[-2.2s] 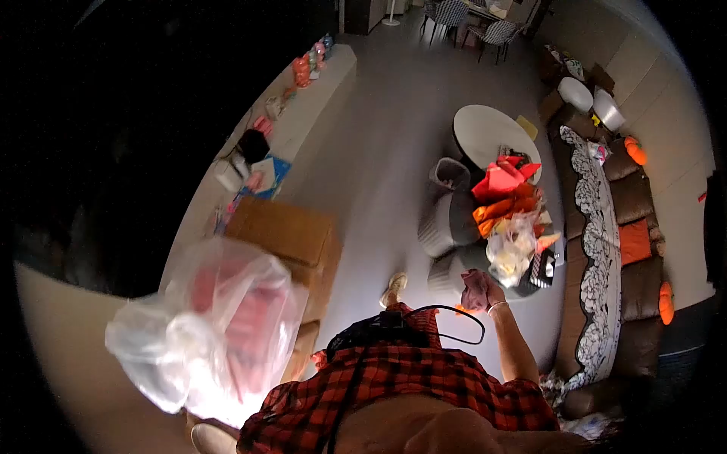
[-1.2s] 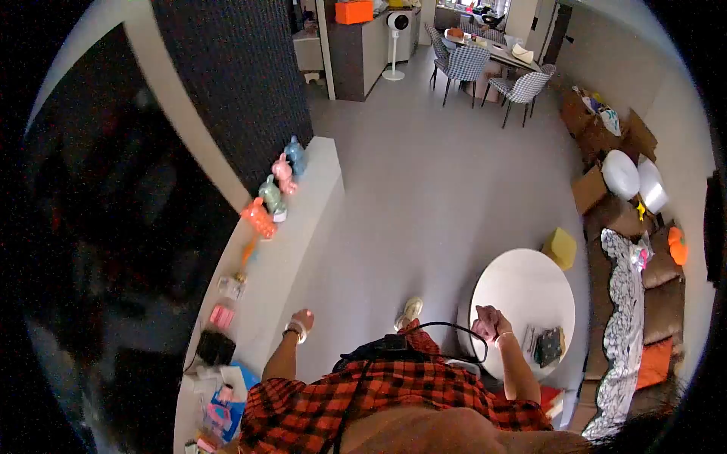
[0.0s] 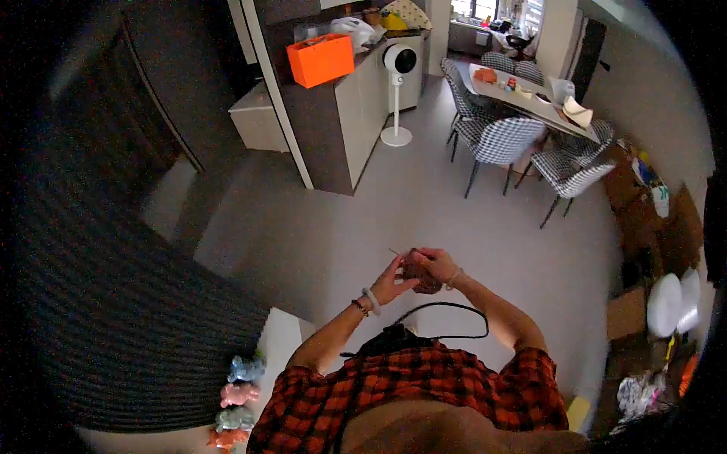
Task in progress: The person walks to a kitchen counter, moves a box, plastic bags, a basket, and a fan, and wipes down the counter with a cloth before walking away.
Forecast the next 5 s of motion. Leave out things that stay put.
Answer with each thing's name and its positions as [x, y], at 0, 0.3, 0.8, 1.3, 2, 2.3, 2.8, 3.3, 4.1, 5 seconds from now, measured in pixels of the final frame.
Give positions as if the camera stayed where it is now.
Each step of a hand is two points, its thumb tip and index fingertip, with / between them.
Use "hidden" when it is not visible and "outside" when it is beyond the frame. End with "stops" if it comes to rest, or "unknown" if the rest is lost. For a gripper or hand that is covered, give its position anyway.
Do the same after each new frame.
dusky pink cleaning cloth: [419, 272] [362, 170] [365, 93] [369, 69] [354, 64] [353, 68] [341, 72] [312, 78] [326, 74] [353, 64]
orange box-shaped gift bag: [321, 60] [321, 60] [321, 60] [327, 60] [329, 60] [325, 62] [317, 69] [303, 82] [300, 76] [321, 71]
left hand: [414, 281]/[409, 257] [361, 169]/[360, 167] [316, 84]/[314, 85] [331, 47]/[325, 37] [326, 41]/[323, 41] [312, 37]/[311, 36] [301, 33]/[300, 35] [284, 57]/[284, 55] [286, 53]/[286, 52] [310, 37]/[313, 35]
right hand: [416, 255]/[415, 257] [373, 153]/[373, 156] [363, 83]/[359, 91] [369, 62]/[366, 65] [352, 66]/[352, 64] [351, 69]/[352, 66] [338, 76]/[333, 73] [309, 79]/[304, 77] [325, 79]/[321, 76] [351, 67]/[350, 63]

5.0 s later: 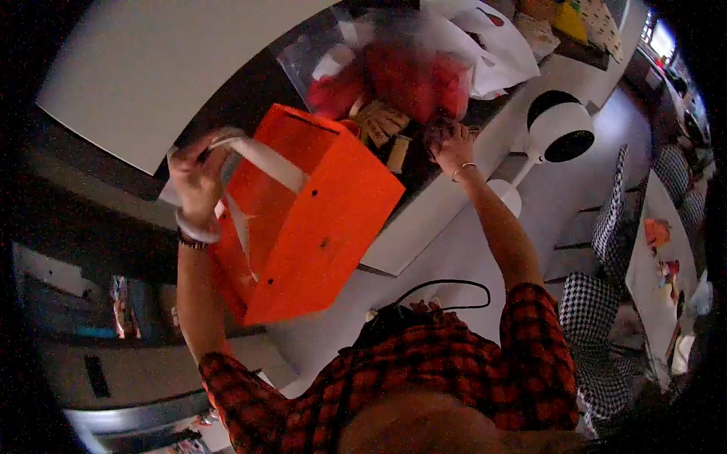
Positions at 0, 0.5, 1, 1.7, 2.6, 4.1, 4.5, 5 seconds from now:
dusky pink cleaning cloth: [443, 136] [444, 140] [440, 233] [452, 143] [475, 122] [509, 67] stops
orange box-shaped gift bag: [304, 213] [328, 206] [332, 187] [333, 176] [342, 151] stops
white plastic bag with red logo: [486, 45] [486, 45] [486, 45] [486, 45] [486, 45] [482, 36] [489, 26] [475, 31]
left hand: [220, 149]/[228, 136] [287, 132]/[291, 121] [317, 126]/[309, 110] [293, 122]/[290, 83] [323, 298]/[319, 292] [496, 65]/[484, 72] [510, 63]/[489, 56] [485, 38]/[457, 32]
right hand: [433, 145]/[437, 127] [443, 140]/[446, 123] [426, 234]/[428, 216] [448, 137]/[446, 132] [474, 120]/[478, 110] [509, 77]/[506, 67] stops

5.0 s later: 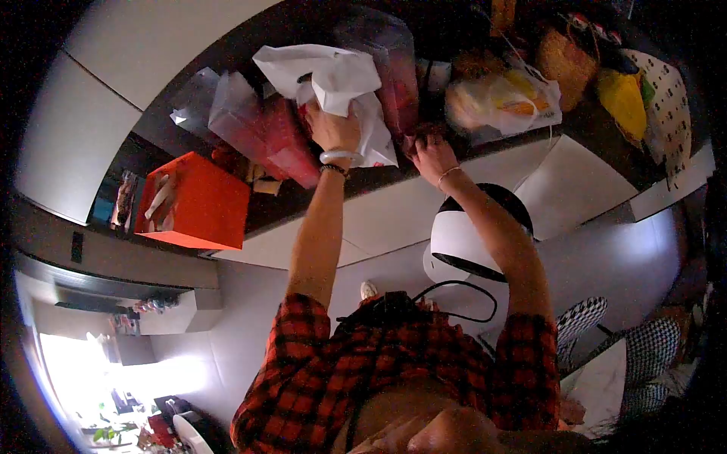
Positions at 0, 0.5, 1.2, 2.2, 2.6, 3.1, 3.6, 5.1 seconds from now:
dusky pink cleaning cloth: [423, 141] [341, 178] [352, 179] [432, 145] [396, 140] [413, 132] [431, 125] [429, 137]
white plastic bag with red logo: [335, 98] [327, 88] [323, 89] [323, 103] stops
clear gift bag with red contents: [384, 68] [384, 68] [384, 68] [380, 68] [373, 62] [367, 57] [374, 62] [387, 51]
left hand: [361, 104]/[322, 95] [317, 67]/[304, 58] [319, 77]/[309, 72] [404, 90]/[421, 77] [378, 65]/[390, 57] [374, 67]/[381, 60] [390, 97]/[399, 88] [502, 74]/[500, 45]
right hand: [417, 155]/[421, 140] [349, 180]/[350, 167] [363, 184]/[353, 167] [438, 164]/[436, 143] [400, 148]/[394, 134] [361, 105]/[361, 99] [424, 139]/[422, 124] [426, 151]/[433, 133]

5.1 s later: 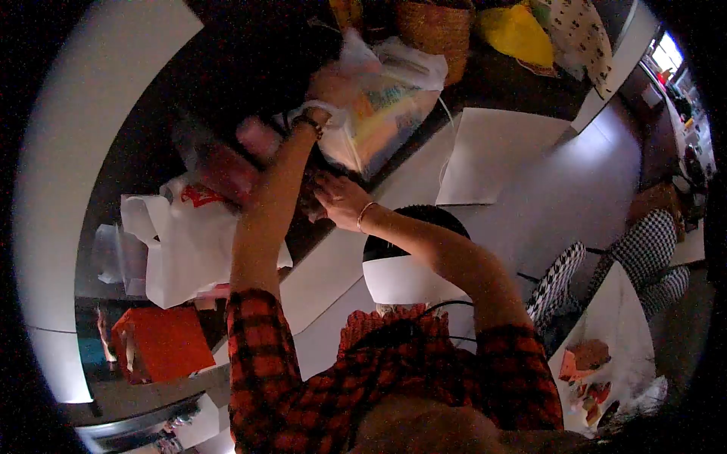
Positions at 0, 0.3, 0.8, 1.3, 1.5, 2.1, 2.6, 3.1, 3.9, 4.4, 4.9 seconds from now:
dusky pink cleaning cloth: [317, 195] [315, 192] [317, 190] [394, 146] [408, 124] [388, 145] [377, 79] [359, 102] [380, 113] [390, 113] [401, 114]
translucent plastic bag with colorful packages: [377, 104] [373, 113] [382, 94] [346, 84] [336, 89] [326, 79] [294, 84] [298, 94] [284, 94] [283, 108] [290, 99]
left hand: [362, 89]/[348, 57] [357, 92]/[354, 71] [351, 79]/[350, 59] [291, 49]/[291, 27] [270, 62]/[272, 42] [251, 65]/[252, 50] [214, 81]/[212, 69] [204, 85]/[209, 76] [204, 98]/[204, 89] [173, 136]/[180, 113] [217, 108]/[216, 96]
right hand: [320, 212]/[320, 188] [316, 205]/[315, 181] [318, 205]/[317, 184] [369, 129]/[374, 113] [388, 105]/[393, 94] [389, 131]/[383, 106] [366, 75]/[374, 63] [332, 76]/[344, 67] [373, 116]/[372, 102] [313, 88]/[315, 73] [343, 87]/[356, 71]

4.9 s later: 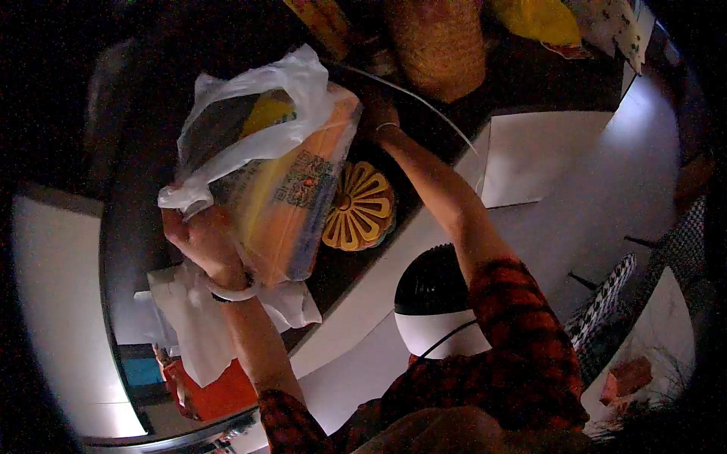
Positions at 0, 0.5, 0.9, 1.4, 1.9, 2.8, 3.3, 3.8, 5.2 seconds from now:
dusky pink cleaning cloth: [422, 137] [435, 137] [434, 124] [376, 184] [385, 100] [449, 131] [511, 74] [536, 81] [534, 55]
translucent plastic bag with colorful packages: [270, 170] [262, 183] [270, 189] [250, 199] [243, 216] [339, 212] [350, 193] [376, 105] [376, 105]
round flower-patterned box: [356, 205] [356, 205] [356, 205] [351, 222] [382, 131] [364, 96] stops
left hand: [195, 198]/[190, 184] [188, 200]/[182, 185] [196, 199]/[188, 186] [176, 201]/[167, 184] [172, 224]/[163, 213] [267, 210]/[265, 197] [292, 194]/[282, 173] [307, 221]/[269, 186] [414, 385]/[407, 376]
right hand: [349, 114]/[363, 90] [425, 152]/[428, 121] [429, 135]/[424, 114] [334, 199]/[327, 182] [370, 118]/[370, 101] [442, 150]/[434, 129] [490, 71]/[490, 61] [533, 70]/[537, 57] [536, 52]/[524, 42]

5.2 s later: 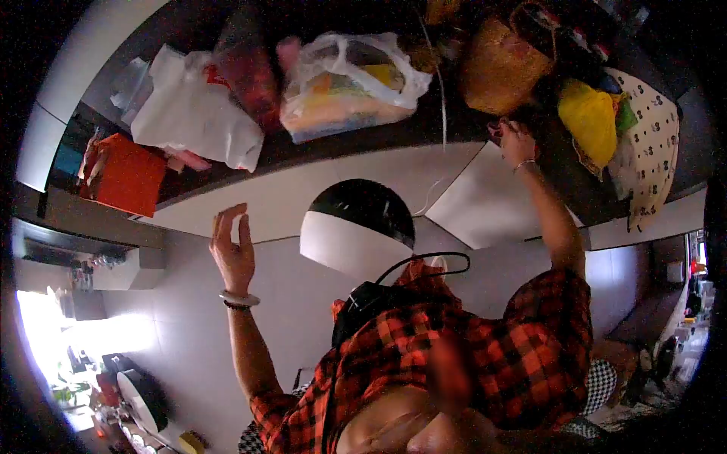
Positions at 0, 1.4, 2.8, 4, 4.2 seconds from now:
dusky pink cleaning cloth: [503, 134] [493, 129] [471, 124] [556, 147] [542, 141]
woven straw basket: [504, 68] [496, 57] [503, 49] [506, 69] [503, 72]
left hand: [243, 217]/[244, 208] [501, 48]/[508, 30] [508, 35]/[510, 18] [510, 61]/[513, 44] [506, 66]/[510, 52]
right hand: [507, 133]/[504, 121] [493, 136]/[492, 132] [477, 121]/[472, 108] [556, 163]/[552, 145] [541, 156]/[537, 137]

